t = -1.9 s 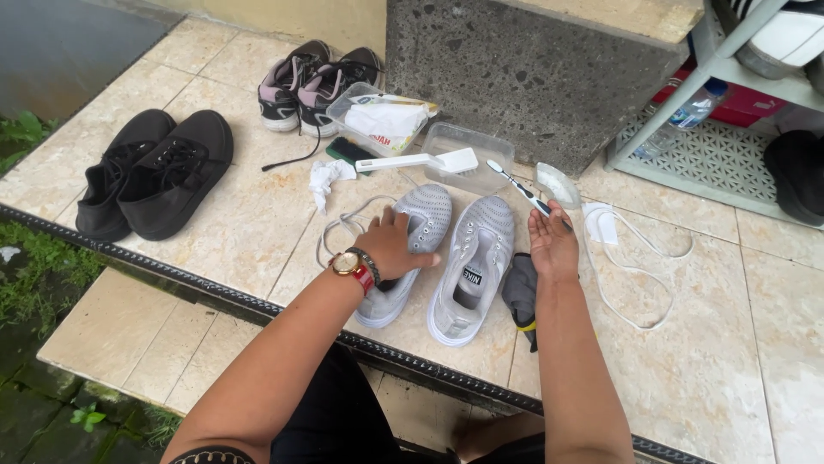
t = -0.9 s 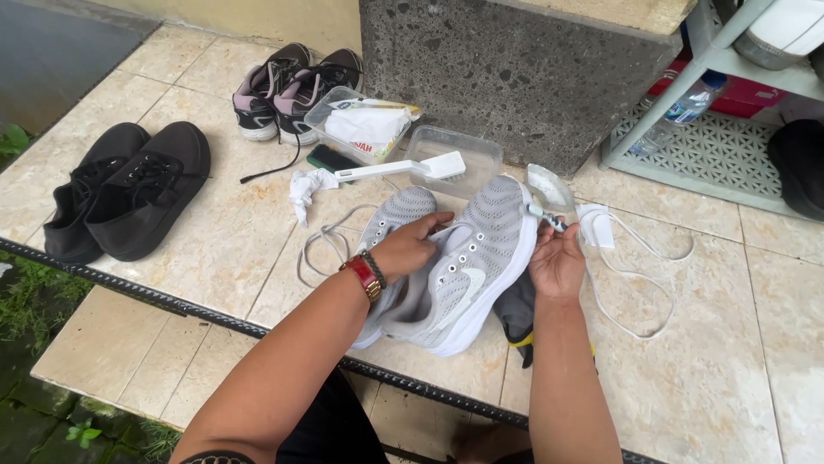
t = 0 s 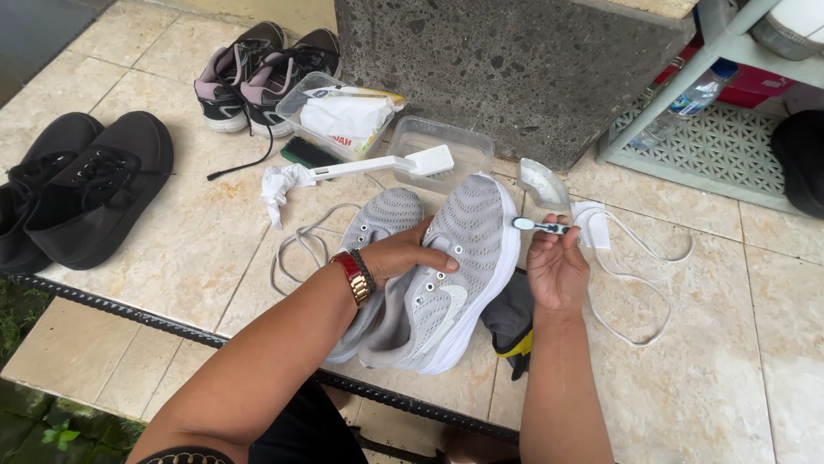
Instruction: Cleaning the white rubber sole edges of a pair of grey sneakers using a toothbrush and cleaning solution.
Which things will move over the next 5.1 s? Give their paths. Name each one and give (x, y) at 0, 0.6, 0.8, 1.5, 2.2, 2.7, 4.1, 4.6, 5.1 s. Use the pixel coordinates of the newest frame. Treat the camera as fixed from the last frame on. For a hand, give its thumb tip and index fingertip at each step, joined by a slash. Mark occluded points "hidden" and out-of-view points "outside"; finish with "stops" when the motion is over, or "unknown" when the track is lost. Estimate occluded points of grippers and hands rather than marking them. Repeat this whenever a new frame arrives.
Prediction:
black and white toothbrush: (546, 227) (555, 241) (560, 241) (550, 239) (544, 244) (555, 238) (550, 245) (549, 249) (547, 255)
right hand: (576, 231)/(565, 222) (590, 235)/(580, 228) (590, 233)/(583, 229) (580, 231)/(572, 230) (577, 233)/(570, 233) (587, 230)/(581, 233) (582, 235)/(575, 234) (581, 237)/(574, 238) (573, 240)/(568, 241)

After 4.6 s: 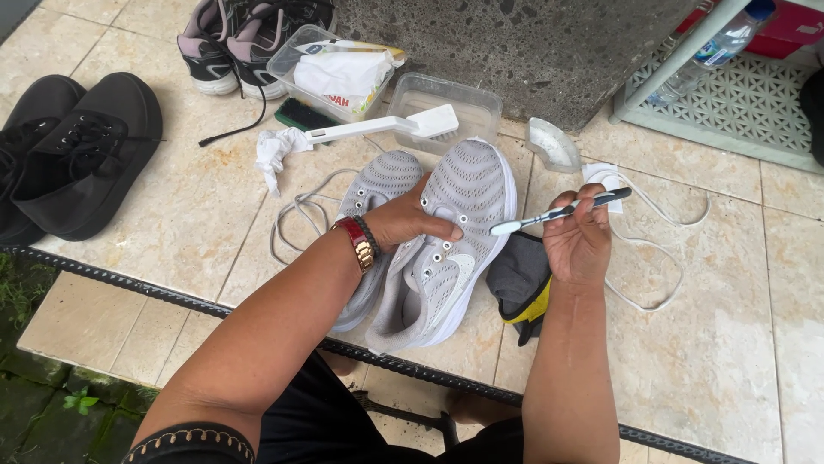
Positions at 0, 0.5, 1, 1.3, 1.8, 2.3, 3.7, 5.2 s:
black and white toothbrush: (560, 211) (558, 218) (565, 218) (562, 215) (555, 221) (549, 228) (556, 221) (558, 216)
left hand: (462, 238)/(456, 184) (460, 237)/(454, 186) (462, 237)/(455, 183) (461, 236)/(452, 183) (458, 235)/(453, 182) (455, 237)/(453, 181) (456, 239)/(453, 184) (466, 213)/(440, 180)
right hand: (594, 198)/(587, 199) (586, 202)/(581, 203) (597, 203)/(591, 203) (597, 202)/(593, 201) (583, 206)/(577, 206) (576, 211)/(570, 212) (585, 205)/(579, 204) (582, 205)/(583, 205)

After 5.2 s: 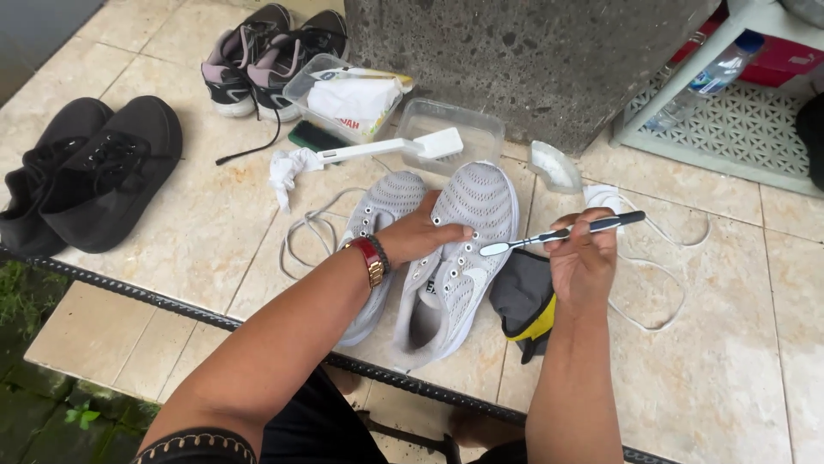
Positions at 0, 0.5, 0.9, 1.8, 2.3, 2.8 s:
black and white toothbrush: (563, 233) (552, 235) (548, 234) (552, 237) (562, 232) (546, 241)
left hand: (473, 229)/(448, 198) (471, 223)/(445, 196) (469, 219)/(445, 195) (465, 215)/(446, 194) (458, 211)/(438, 193) (457, 197)/(437, 190)
right hand: (586, 222)/(587, 222) (574, 222)/(576, 223) (566, 223)/(568, 223) (572, 224)/(572, 225) (587, 218)/(587, 220) (568, 227)/(565, 225)

